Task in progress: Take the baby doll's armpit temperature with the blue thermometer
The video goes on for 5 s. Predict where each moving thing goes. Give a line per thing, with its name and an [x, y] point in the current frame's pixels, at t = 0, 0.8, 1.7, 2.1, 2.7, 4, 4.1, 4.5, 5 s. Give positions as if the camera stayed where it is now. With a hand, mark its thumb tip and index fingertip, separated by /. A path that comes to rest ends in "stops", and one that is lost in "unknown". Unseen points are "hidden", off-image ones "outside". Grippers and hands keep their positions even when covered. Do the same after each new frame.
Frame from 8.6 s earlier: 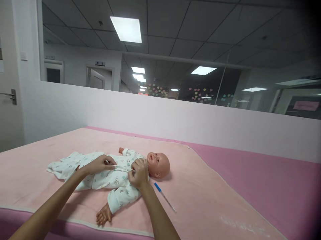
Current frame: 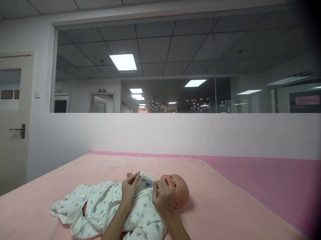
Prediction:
left hand: [140, 175]/[140, 172] [140, 179]/[143, 175] [141, 186]/[143, 180] [147, 189]/[142, 177] [147, 191]/[143, 177] [145, 188]/[142, 176] stops
right hand: [157, 185]/[155, 189] [155, 191]/[150, 194] [156, 190]/[149, 190] [155, 192]/[149, 197] [184, 175]/[178, 177] [177, 180]/[173, 179] [177, 179]/[172, 178] [180, 176]/[174, 173] [179, 176]/[173, 178]

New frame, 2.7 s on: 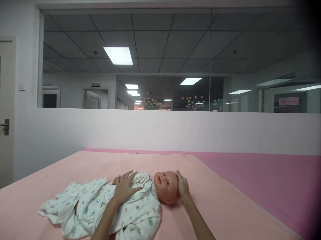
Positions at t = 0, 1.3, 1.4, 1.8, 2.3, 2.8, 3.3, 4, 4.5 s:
left hand: [141, 187]/[138, 173] [139, 184]/[137, 173] [139, 184]/[137, 173] [139, 184]/[137, 173] [140, 184]/[137, 173] [140, 184]/[137, 173] [140, 184]/[137, 173] [140, 188]/[138, 188] [138, 179]/[138, 183]
right hand: [178, 171]/[171, 173] [171, 176]/[167, 175] [170, 175]/[165, 174] [173, 172]/[168, 169] [172, 172]/[167, 174] [172, 172]/[168, 174] [172, 171]/[167, 174] [183, 173]/[179, 171] [152, 186]/[145, 188]

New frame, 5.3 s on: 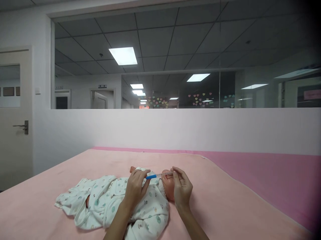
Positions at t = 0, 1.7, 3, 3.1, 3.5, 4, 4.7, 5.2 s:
blue-capped thermometer: [160, 175] hidden [200, 227] stops
left hand: [148, 178]/[150, 172] [154, 184]/[155, 186] [152, 186]/[156, 180] [153, 186]/[156, 181] [153, 188]/[158, 184] [153, 187]/[158, 181] stops
right hand: [174, 171]/[173, 169] [181, 209]/[177, 206] [158, 185]/[153, 185] stops

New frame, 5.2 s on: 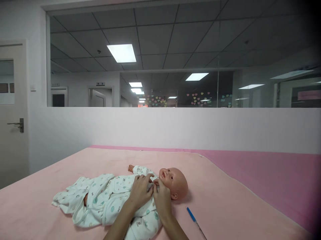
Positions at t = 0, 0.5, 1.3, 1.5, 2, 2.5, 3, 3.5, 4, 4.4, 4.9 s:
left hand: [152, 186]/[155, 178] [150, 186]/[155, 178] [150, 182]/[151, 176] [149, 182]/[151, 175] [148, 180]/[151, 182] [139, 187]/[143, 181] [140, 189]/[144, 184] [139, 189]/[143, 184] stops
right hand: [157, 184]/[152, 183] [156, 184]/[152, 184] [157, 182]/[152, 184] [156, 182]/[152, 182] [155, 182]/[152, 182] [146, 185]/[142, 185] [145, 187]/[143, 186] [145, 186]/[143, 185] [145, 184]/[144, 187] stops

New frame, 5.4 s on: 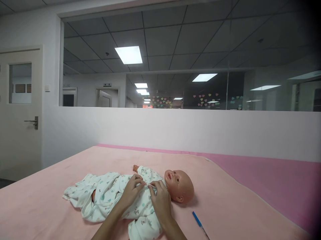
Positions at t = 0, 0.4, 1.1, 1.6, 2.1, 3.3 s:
left hand: [144, 183]/[146, 187] [144, 183]/[146, 186] [129, 180]/[133, 181] [133, 194]/[137, 186] [131, 192]/[134, 186] [131, 189]/[134, 188]
right hand: [152, 184]/[150, 186] [150, 187]/[148, 188] [152, 191]/[142, 186] [140, 190]/[136, 187] [139, 187]/[137, 189] [139, 186]/[139, 189]

